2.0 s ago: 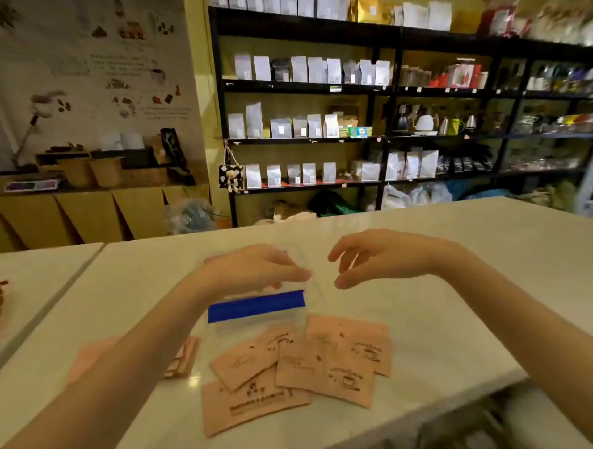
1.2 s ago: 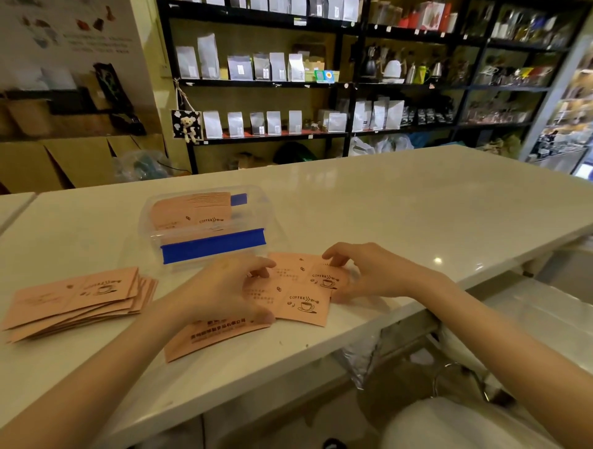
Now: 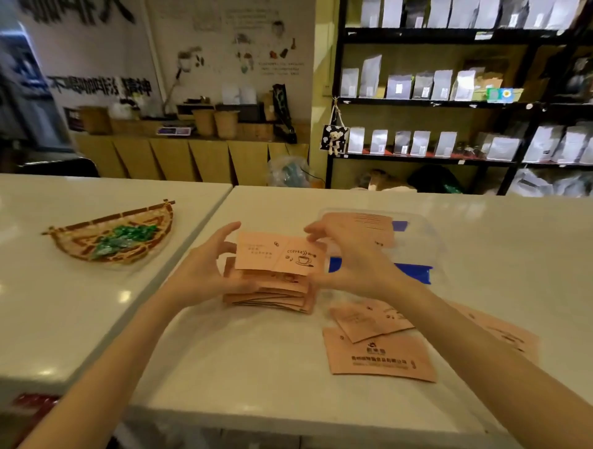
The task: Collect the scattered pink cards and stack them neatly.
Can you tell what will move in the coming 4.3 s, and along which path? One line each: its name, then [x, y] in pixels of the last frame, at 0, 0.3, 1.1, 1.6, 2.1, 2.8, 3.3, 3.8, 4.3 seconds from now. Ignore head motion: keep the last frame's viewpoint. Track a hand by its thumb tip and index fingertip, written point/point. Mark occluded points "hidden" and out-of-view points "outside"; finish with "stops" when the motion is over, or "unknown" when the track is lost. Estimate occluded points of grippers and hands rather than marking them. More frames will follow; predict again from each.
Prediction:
pink card with coffee cup print: [281, 255] [269, 271] [270, 276] [270, 276] [270, 276] hidden hidden hidden hidden
pink card with coffee cup print: [372, 320] [372, 320] [372, 320] [387, 312] [383, 302] [272, 263] hidden hidden hidden
pink card with coffee cup print: [496, 331] [496, 331] [496, 331] [474, 328] [487, 305] [301, 237] [271, 271] [266, 270] [266, 270]
left hand: [263, 285]/[242, 218] [258, 290]/[248, 239] [411, 333]/[400, 291] [402, 330]/[374, 294] [398, 323]/[379, 275] [277, 279]/[269, 240] [260, 295]/[239, 235] [361, 345]/[351, 247] [376, 392]/[358, 311]
right hand: [303, 276]/[300, 228] [291, 284]/[285, 252] [457, 330]/[450, 291] [484, 349]/[485, 311] [496, 330]/[490, 283] [303, 252]/[316, 220] [276, 283]/[286, 256] [346, 282]/[345, 234] [402, 379]/[391, 319]

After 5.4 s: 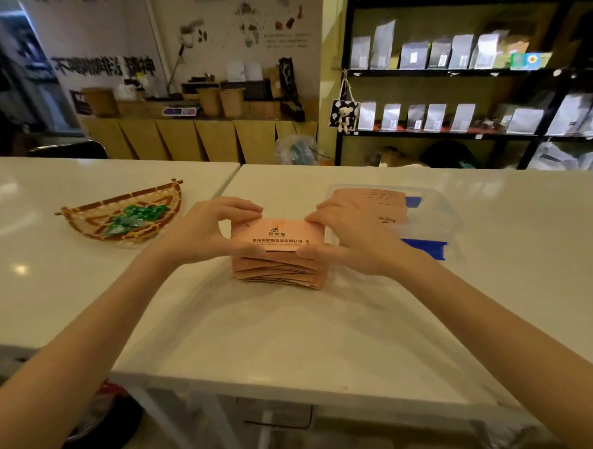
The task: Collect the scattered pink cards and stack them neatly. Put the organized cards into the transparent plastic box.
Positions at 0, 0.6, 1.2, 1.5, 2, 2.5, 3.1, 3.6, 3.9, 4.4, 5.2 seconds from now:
pink card with company logo and text: [278, 235] [274, 252] [275, 257] [276, 260] [275, 276] [347, 283] [353, 292] [353, 285] [353, 286] [353, 286] [376, 200]
stack of pink cards: [279, 266] [275, 266] [279, 263] [278, 263] [277, 266] [350, 270] [359, 279] [357, 274] [357, 273] [359, 274] [379, 187]
left hand: [273, 253]/[269, 213] [263, 259]/[266, 226] [256, 256]/[262, 243] [255, 261]/[262, 253] [250, 277]/[259, 248] [330, 283]/[328, 246] [339, 299]/[329, 238] [330, 289]/[333, 240] [332, 287]/[334, 241] [333, 282]/[343, 252] [349, 194]/[354, 176]
right hand: [295, 248]/[300, 218] [287, 251]/[288, 228] [283, 253]/[282, 237] [283, 258]/[285, 249] [282, 274]/[288, 249] [359, 280]/[364, 241] [382, 302]/[388, 250] [363, 290]/[376, 240] [376, 291]/[382, 240] [385, 281]/[378, 250] [401, 186]/[394, 170]

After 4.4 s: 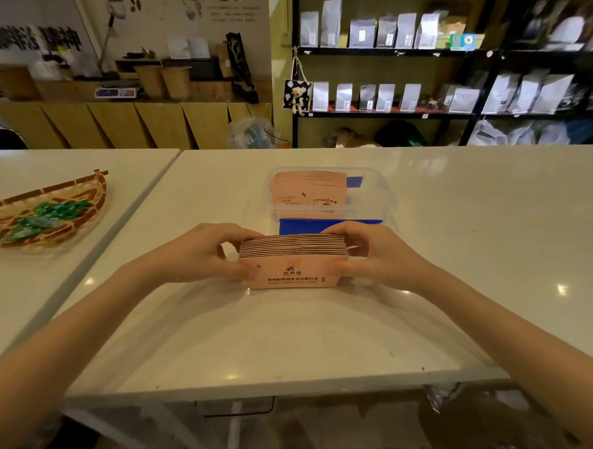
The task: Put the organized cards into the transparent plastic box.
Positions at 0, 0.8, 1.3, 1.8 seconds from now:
pink card with company logo and text: [293, 272] [314, 180] [312, 208] [311, 210]
stack of pink cards: [293, 261] [315, 173] [312, 202] [311, 205]
left hand: [268, 271]/[278, 239] [285, 178]/[291, 158] [286, 208]/[290, 190] [284, 203]/[284, 186]
right hand: [322, 265]/[315, 234] [336, 167]/[330, 151] [327, 201]/[322, 184] [330, 204]/[324, 183]

